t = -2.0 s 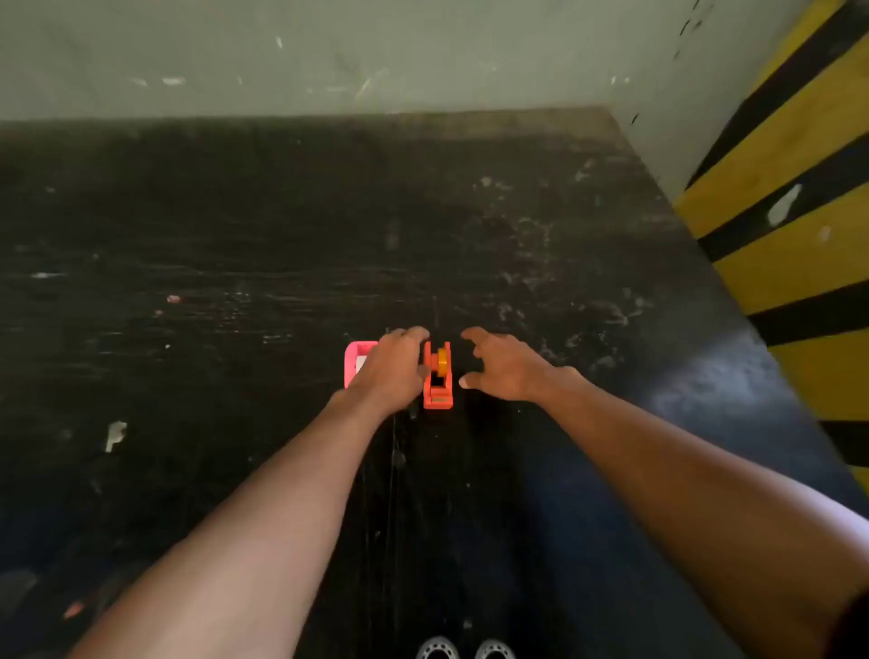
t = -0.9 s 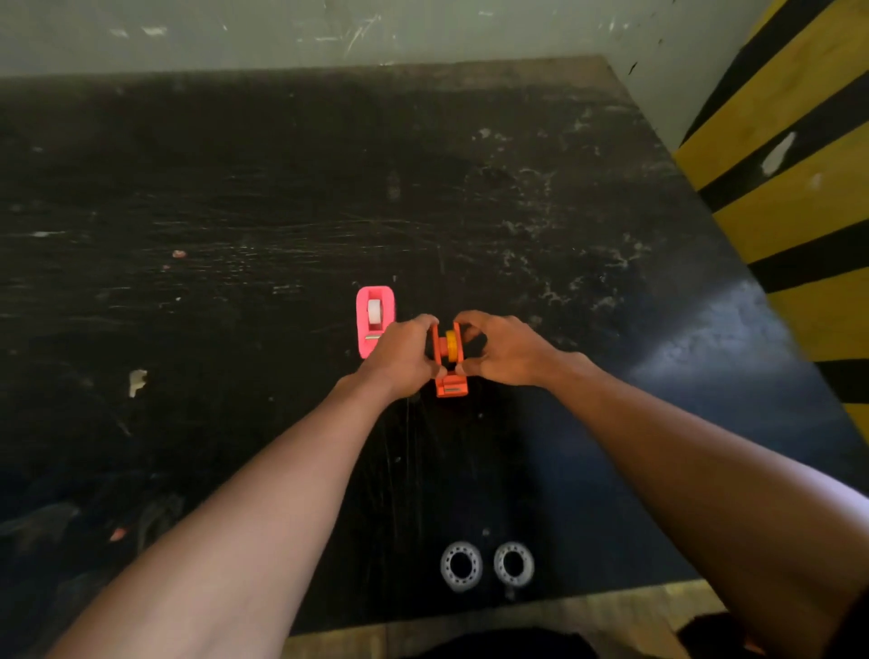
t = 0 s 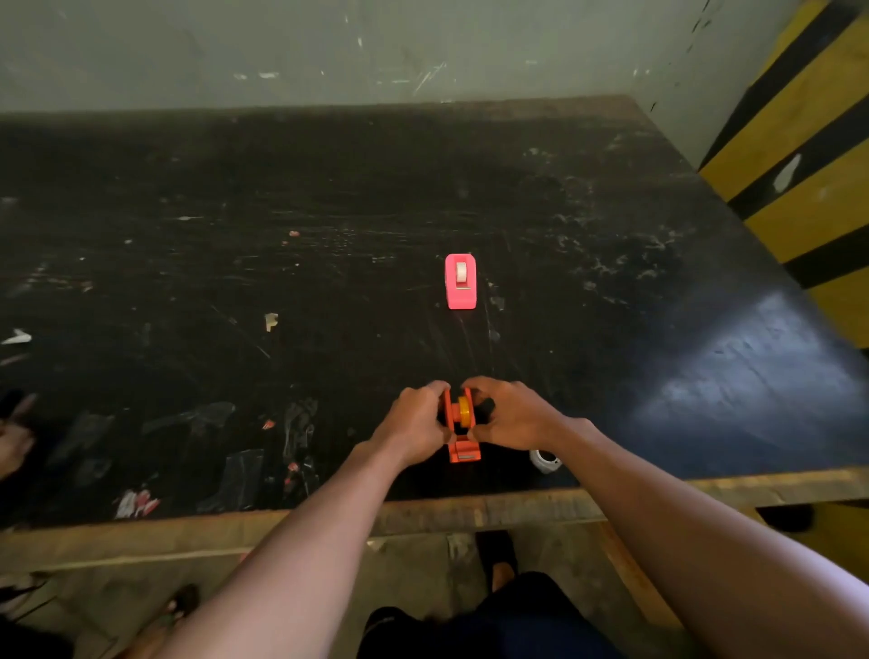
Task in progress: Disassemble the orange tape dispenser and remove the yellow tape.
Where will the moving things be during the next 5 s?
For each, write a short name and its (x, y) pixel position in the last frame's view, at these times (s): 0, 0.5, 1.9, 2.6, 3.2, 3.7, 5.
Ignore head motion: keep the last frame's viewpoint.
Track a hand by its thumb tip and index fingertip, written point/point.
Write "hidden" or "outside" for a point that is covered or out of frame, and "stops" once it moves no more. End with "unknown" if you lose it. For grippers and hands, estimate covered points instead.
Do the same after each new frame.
orange tape dispenser body: (468, 431) (471, 422) (476, 427) (494, 419) stops
orange dispenser side cover: (449, 424) (452, 418) (455, 421) (444, 413) (418, 423) (411, 410) (411, 410)
yellow tape roll: (464, 410) (466, 403) (473, 409) (488, 402) (489, 406) (489, 405) (469, 413)
left hand: (452, 433)/(449, 385) (454, 425)/(456, 384) (464, 437)/(464, 414) (444, 422)/(439, 371) (417, 398)/(410, 363) (498, 414)/(483, 390) (480, 425)/(475, 393)
right hand: (471, 434)/(461, 387) (472, 424)/(460, 386) (481, 434)/(466, 399) (498, 428)/(486, 386) (496, 426)/(486, 377) (496, 427)/(483, 383) (567, 468)/(527, 426)

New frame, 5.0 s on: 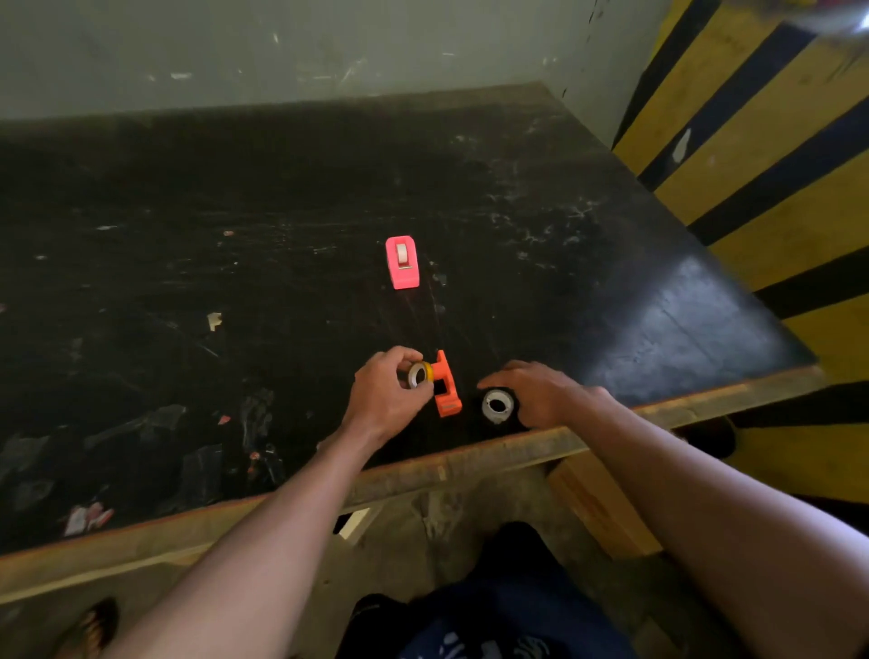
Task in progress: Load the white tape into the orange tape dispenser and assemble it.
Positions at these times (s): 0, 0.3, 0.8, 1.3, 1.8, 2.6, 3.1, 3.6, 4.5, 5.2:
orange tape dispenser body: (447, 385) (447, 385) (447, 385) (447, 385) (447, 385) (447, 385) (447, 385) (443, 376) (425, 357) (424, 361)
yellow tape roll: (420, 375) (452, 361) (511, 400) (498, 401) stops
white tape roll: hidden hidden (669, 324) (672, 325) (647, 343) (426, 402) (409, 345) (439, 303) (447, 257) (453, 271)
left hand: (430, 383)/(423, 356) (462, 368)/(451, 341) (509, 409)/(507, 379) (499, 416)/(490, 383) (497, 391)/(480, 354) (425, 405)/(416, 383) (414, 403)/(411, 376) (417, 385)/(411, 360) (417, 357)/(409, 333) (406, 361)/(403, 321)
right hand: (515, 413)/(476, 383) (510, 407)/(479, 386) (562, 357)/(544, 326) (551, 372)/(537, 338) (518, 387)/(500, 354) (447, 424)/(430, 386) (468, 383)/(460, 356) (448, 385)/(434, 346) (427, 366)/(410, 331) (428, 368)/(410, 331)

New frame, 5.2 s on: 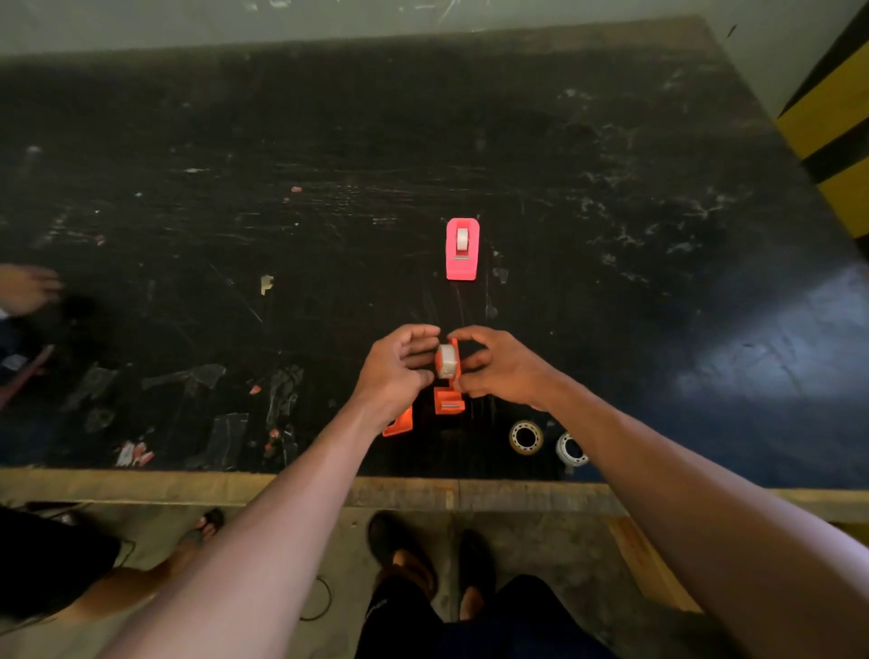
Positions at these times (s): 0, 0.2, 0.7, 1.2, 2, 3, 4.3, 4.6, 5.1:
orange tape dispenser body: (452, 380) (453, 382) (456, 387) (448, 387) (437, 382) (419, 329) (540, 267) (530, 251) (531, 244)
orange dispenser side cover: (401, 420) (403, 400) (390, 382) (404, 378) (405, 382) (392, 322) (528, 254) (519, 236) (520, 227)
white tape roll: (447, 360) (449, 362) (452, 367) (441, 366) (429, 363) (424, 307) (536, 255) (526, 239) (528, 232)
left hand: (431, 377)/(438, 331) (414, 373)/(385, 337) (400, 376)/(384, 360) (411, 360)/(411, 348) (412, 363)/(408, 342) (407, 314)/(424, 296) (524, 274)/(531, 257) (517, 258)/(518, 244) (517, 248)/(521, 244)
right hand: (456, 389)/(447, 339) (460, 391)/(450, 341) (463, 395)/(453, 343) (454, 395)/(444, 342) (443, 391)/(432, 336) (426, 336)/(436, 276) (548, 275)/(539, 253) (539, 259)/(537, 235) (536, 241)/(533, 226)

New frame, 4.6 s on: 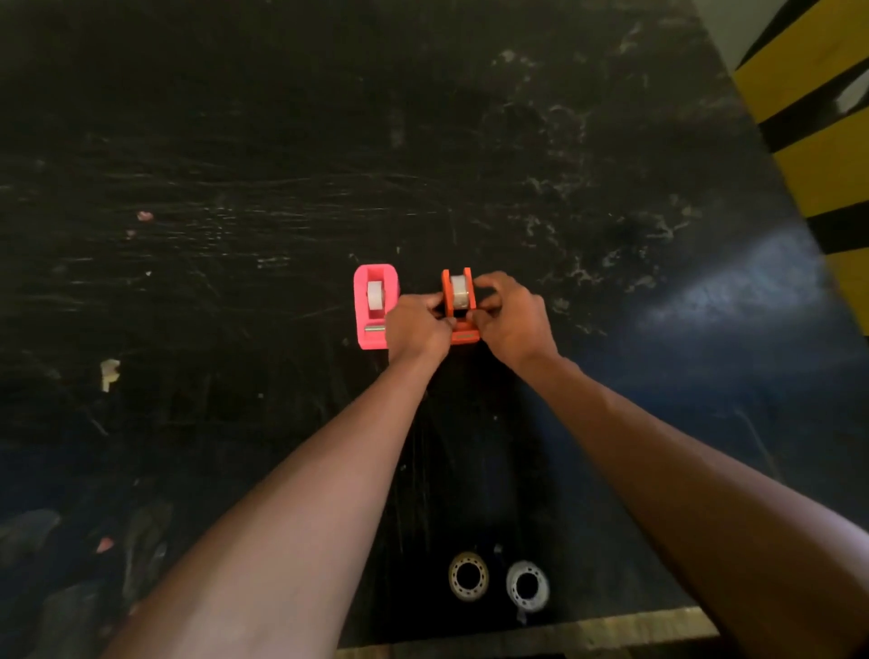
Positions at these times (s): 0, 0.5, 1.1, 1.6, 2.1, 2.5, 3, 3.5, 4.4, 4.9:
orange tape dispenser body: (464, 311) (464, 304) (463, 302) (463, 301) (460, 295) (462, 292) (464, 291) stops
orange dispenser side cover: (448, 299) (449, 289) (450, 286) (449, 285) stops
white tape roll: (459, 291) (461, 282) (459, 277) (458, 277) (458, 272) (461, 271) stops
left hand: (449, 320)/(449, 294) (448, 301)/(454, 291) (449, 297)/(454, 294) (448, 297)/(451, 293) (448, 297)/(450, 291) (441, 287)/(447, 288) (442, 298)/(443, 288) (445, 300)/(431, 289) (449, 298)/(433, 288) (451, 295)/(432, 282)
right hand: (477, 317)/(472, 284) (471, 299)/(465, 279) (468, 281)/(468, 283) (466, 276)/(471, 287) (467, 289)/(468, 290) (473, 308)/(472, 309) (477, 335)/(472, 336) (471, 338)/(473, 336) (464, 315)/(476, 275) (465, 315)/(462, 301)

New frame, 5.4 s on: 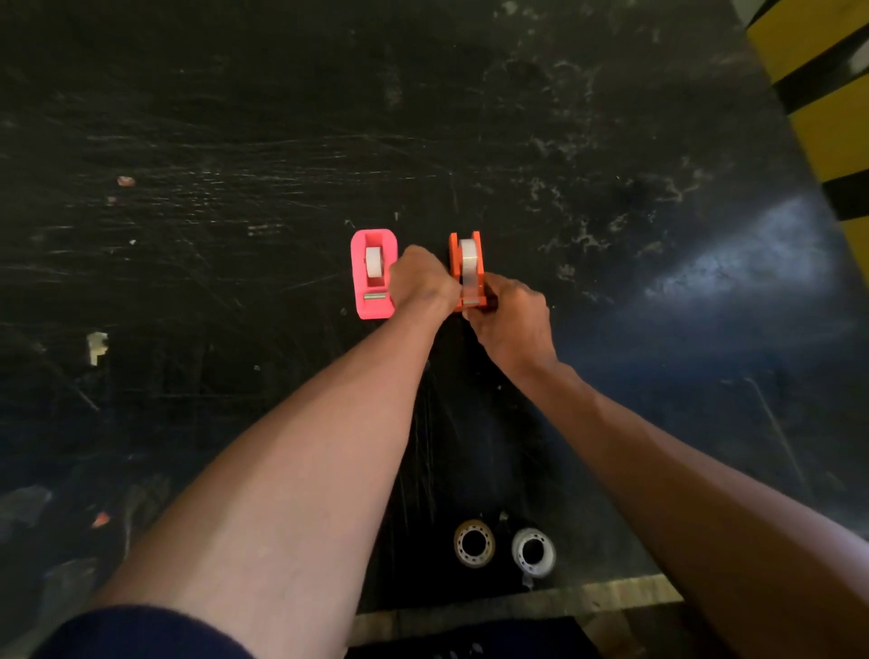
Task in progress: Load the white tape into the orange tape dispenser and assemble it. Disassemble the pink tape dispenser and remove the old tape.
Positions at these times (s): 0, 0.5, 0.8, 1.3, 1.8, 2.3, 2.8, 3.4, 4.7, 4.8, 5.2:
pink tape dispenser: (373, 274) (373, 274) (373, 274) (344, 275) (311, 288) (265, 512) (291, 568) (299, 514) (284, 545) stops
small white tape roll: (373, 262) (373, 262) (374, 263) (375, 265) (352, 270) (292, 445) (307, 503) (306, 476) (352, 570) (372, 567) (412, 540)
left hand: (459, 287)/(441, 276) (448, 287)/(448, 284) (408, 257)/(412, 243) (350, 278)/(346, 256) (334, 299)/(332, 268) (286, 481)/(281, 453) (288, 535)/(280, 508) (288, 504)/(274, 479) (301, 572)/(308, 549) (298, 586)/(301, 571) (312, 555)/(316, 535)
right hand: (468, 303)/(469, 294) (480, 308)/(469, 298) (519, 283)/(512, 259) (394, 268)/(389, 278) (365, 286)/(365, 286) (307, 466)/(306, 454) (316, 539)/(283, 488) (311, 498)/(288, 457) (350, 599)/(344, 550) (367, 603)/(365, 549) (406, 570)/(414, 512)

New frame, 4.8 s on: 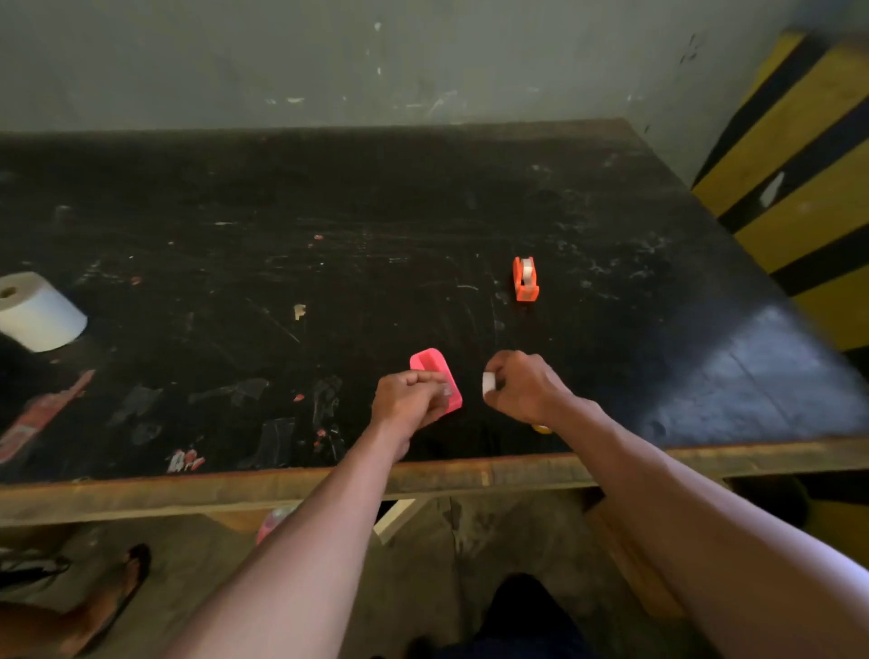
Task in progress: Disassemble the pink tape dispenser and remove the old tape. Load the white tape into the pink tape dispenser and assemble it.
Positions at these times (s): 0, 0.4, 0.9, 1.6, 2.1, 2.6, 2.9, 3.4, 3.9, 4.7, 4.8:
white tape roll: hidden hidden hidden (583, 432) (571, 396) (521, 367) (489, 366) (429, 370) (445, 349) (434, 369) (434, 368)
small white tape roll: (489, 385) (505, 397) (506, 387) hidden hidden (507, 391) stops
left hand: (447, 391)/(449, 381) (454, 376)/(457, 366) (467, 361)/(466, 352) (532, 381)/(534, 372) (524, 372)/(526, 364) (508, 365)/(515, 356) (479, 366)/(481, 355) (422, 379)/(422, 364) (436, 359)/(439, 345) (428, 373)/(431, 358) (426, 371)/(430, 356)
right hand: (489, 397)/(484, 374) (504, 406)/(506, 380) (498, 398)/(504, 369) (601, 421)/(589, 419) (584, 392)/(575, 387) (523, 364)/(517, 355) (488, 366)/(480, 358) (429, 371)/(416, 356) (459, 347)/(444, 335) (444, 366)/(432, 365) (446, 367)/(433, 365)

